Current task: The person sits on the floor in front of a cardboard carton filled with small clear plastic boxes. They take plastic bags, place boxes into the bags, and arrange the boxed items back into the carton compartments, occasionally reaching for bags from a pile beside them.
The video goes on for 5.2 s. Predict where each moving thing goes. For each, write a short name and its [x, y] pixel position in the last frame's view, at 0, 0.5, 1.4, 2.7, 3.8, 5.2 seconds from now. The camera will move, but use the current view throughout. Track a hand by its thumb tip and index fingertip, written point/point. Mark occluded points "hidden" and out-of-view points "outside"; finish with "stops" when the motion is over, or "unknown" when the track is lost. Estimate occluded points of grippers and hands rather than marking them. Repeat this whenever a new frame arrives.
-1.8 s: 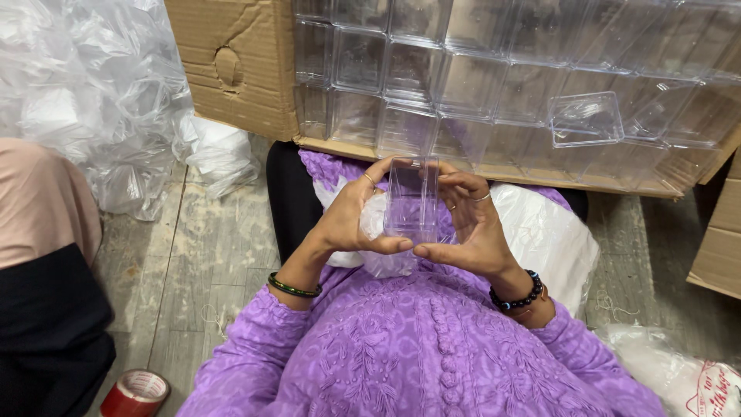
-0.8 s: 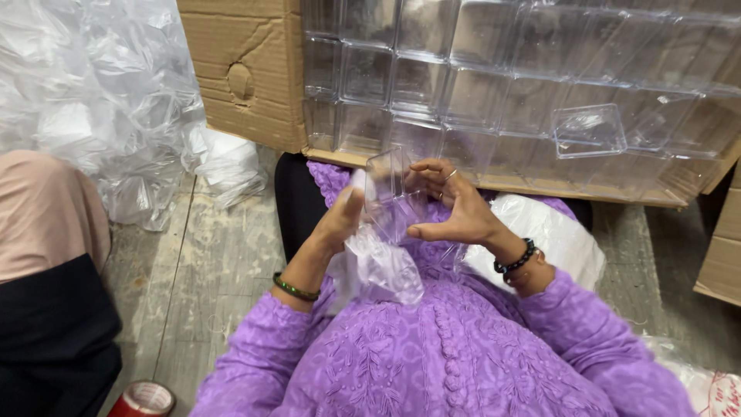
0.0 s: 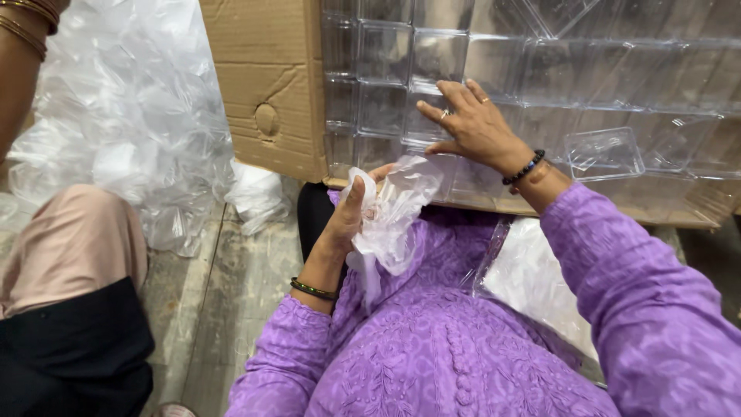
bunch of thin plastic bags: [384, 220] [384, 202] [380, 199] [393, 174] [324, 291] [359, 311]
clear plastic box: [438, 122] [433, 124] [433, 124] [429, 137] [345, 260] [341, 195]
left hand: [356, 178]/[401, 167] [359, 131]/[374, 123] [367, 131]/[376, 134] [400, 110]/[403, 104] [320, 234]/[325, 249] [372, 269]/[372, 258]
right hand: [424, 151]/[418, 103] [405, 272]/[401, 258] [397, 241]/[407, 170] [461, 102]/[462, 103] [368, 220]/[367, 242] [352, 208]/[345, 204]

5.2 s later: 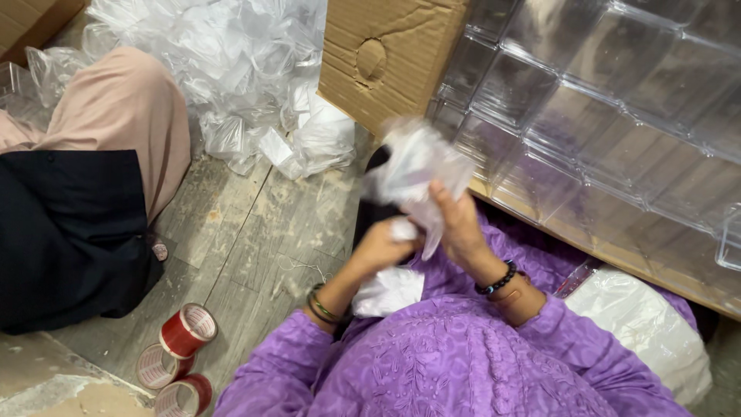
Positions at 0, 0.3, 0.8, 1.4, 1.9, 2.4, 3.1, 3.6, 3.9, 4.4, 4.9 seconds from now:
bunch of thin plastic bags: [388, 284] [353, 259] [286, 133] [456, 230] [499, 224] [499, 238] [488, 246] [461, 258] [411, 256] [443, 213] [359, 233]
clear plastic box: [419, 171] [334, 156] hidden hidden hidden hidden hidden hidden hidden hidden hidden
clear plastic box: hidden hidden hidden [554, 184] [554, 184] [554, 184] [554, 184] [554, 184] [554, 184] [527, 184] [405, 200]
left hand: [415, 249]/[417, 237] [333, 178]/[336, 193] [305, 105]/[284, 123] [515, 177]/[520, 182] [497, 170]/[504, 167] [521, 210]/[517, 203] [518, 227]/[495, 219] [491, 215]/[491, 229] [450, 205]/[456, 206] [489, 149]/[495, 143] [367, 170]/[373, 173]
right hand: [428, 192]/[418, 180] [384, 262]/[386, 239] [472, 300]/[500, 253] [505, 258]/[529, 225] [522, 217]/[526, 194] [545, 211]/[547, 207] [545, 213]/[530, 217] [548, 214]/[530, 227] [521, 239]/[525, 225] [551, 184]/[554, 175] [433, 188]/[432, 188]

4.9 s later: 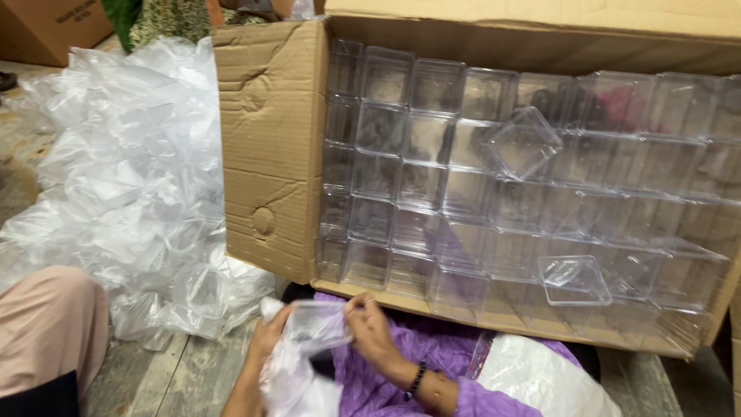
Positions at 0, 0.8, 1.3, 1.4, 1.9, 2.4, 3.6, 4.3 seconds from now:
bunch of thin plastic bags: [295, 376] outside [259, 388] [267, 390] [345, 402] [339, 378] [355, 351] [295, 376]
clear plastic box: [317, 327] [311, 359] [236, 272] [279, 278] [370, 297] [378, 304] [380, 304] [271, 287]
left hand: [291, 309]/[298, 309] [316, 357]/[331, 368] [224, 294]/[243, 301] [267, 324]/[262, 305] [356, 317]/[377, 338] [377, 335]/[364, 272] [389, 319]/[383, 263] [270, 294]/[274, 293]
right hand: [348, 309]/[348, 308] [335, 323]/[336, 328] [340, 345]/[348, 319] [337, 351]/[348, 283] [377, 319]/[399, 261] [385, 335]/[403, 274] [398, 331]/[406, 275] [338, 349]/[345, 282]

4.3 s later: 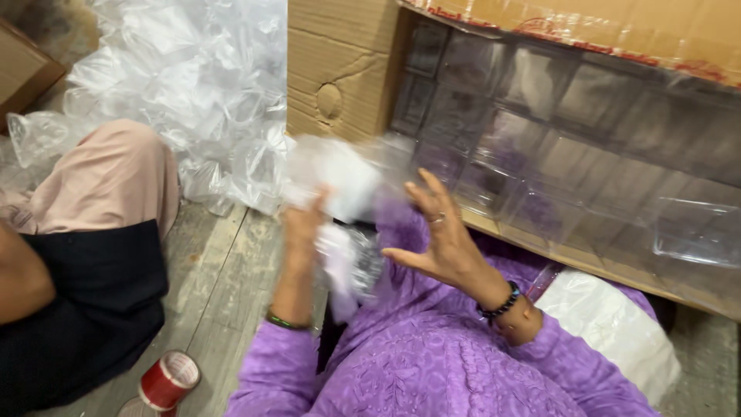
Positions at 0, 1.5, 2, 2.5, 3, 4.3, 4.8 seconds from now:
bunch of thin plastic bags: [345, 264] [401, 253] [389, 252] [450, 242] [460, 256] [442, 276] [431, 222]
clear plastic box: [722, 29] [722, 29] [501, 147] [483, 190] stops
left hand: [328, 183]/[331, 182] [418, 169]/[427, 176] [384, 162]/[396, 167] [440, 184]/[461, 173] [473, 221]/[470, 210] [452, 230]/[451, 240] [441, 170]/[452, 156]
right hand: [394, 250]/[414, 185] outside [467, 202]/[454, 150] [461, 241]/[473, 195] [499, 223]/[497, 222] [503, 230]/[495, 240] [504, 203]/[512, 186]

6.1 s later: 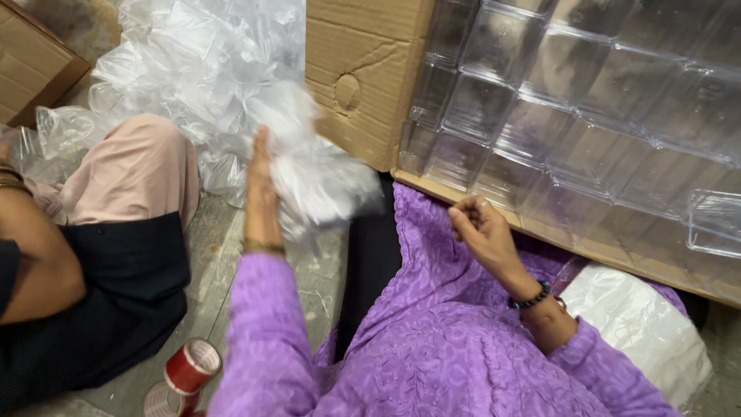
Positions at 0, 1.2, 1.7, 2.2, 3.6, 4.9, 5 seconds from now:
bunch of thin plastic bags: [324, 191] [450, 199] [474, 245] [452, 244] [482, 179] [321, 144] [396, 161]
clear plastic box: hidden [588, 157] [588, 157] [588, 157] [569, 162] hidden hidden
left hand: [269, 127]/[277, 126] [521, 203]/[498, 199] [525, 209]/[507, 212] [480, 205]/[487, 213] [499, 161]/[501, 126] [313, 92]/[312, 85] [388, 122]/[395, 100]
right hand: [452, 214]/[452, 214] [519, 223]/[540, 190] [550, 218]/[543, 210] [566, 226]/[556, 228] [604, 149]/[602, 152] [491, 189]/[494, 175] [471, 194]/[479, 159]

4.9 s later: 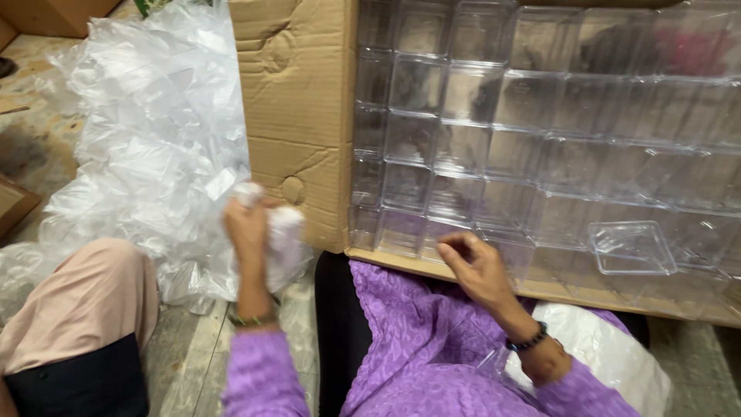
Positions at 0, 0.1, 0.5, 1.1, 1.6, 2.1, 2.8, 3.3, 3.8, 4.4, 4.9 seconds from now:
bunch of thin plastic bags: [278, 237] [348, 242] [440, 283] [436, 331] [454, 284] [443, 313] [404, 378] [271, 237] [262, 278] [401, 334] [415, 304]
clear plastic box: hidden hidden hidden [493, 253] [493, 253] [486, 266] [473, 323] [223, 198] hidden hidden hidden
left hand: [265, 194]/[263, 187] [335, 210]/[338, 190] [445, 244]/[443, 238] [450, 284]/[458, 292] [457, 237]/[459, 224] [456, 240]/[461, 243] [432, 312]/[451, 322] [211, 197]/[234, 207] [270, 240]/[270, 242] [411, 280]/[418, 283] [401, 258]/[408, 246]
right hand: [437, 252]/[437, 238] [419, 260]/[420, 228] [483, 254]/[479, 239] [489, 282]/[484, 291] [514, 254]/[519, 236] [521, 257]/[515, 257] [455, 273]/[447, 269] [464, 287]/[461, 289] [554, 208]/[591, 178] [517, 186]/[548, 120] [454, 251]/[444, 209]

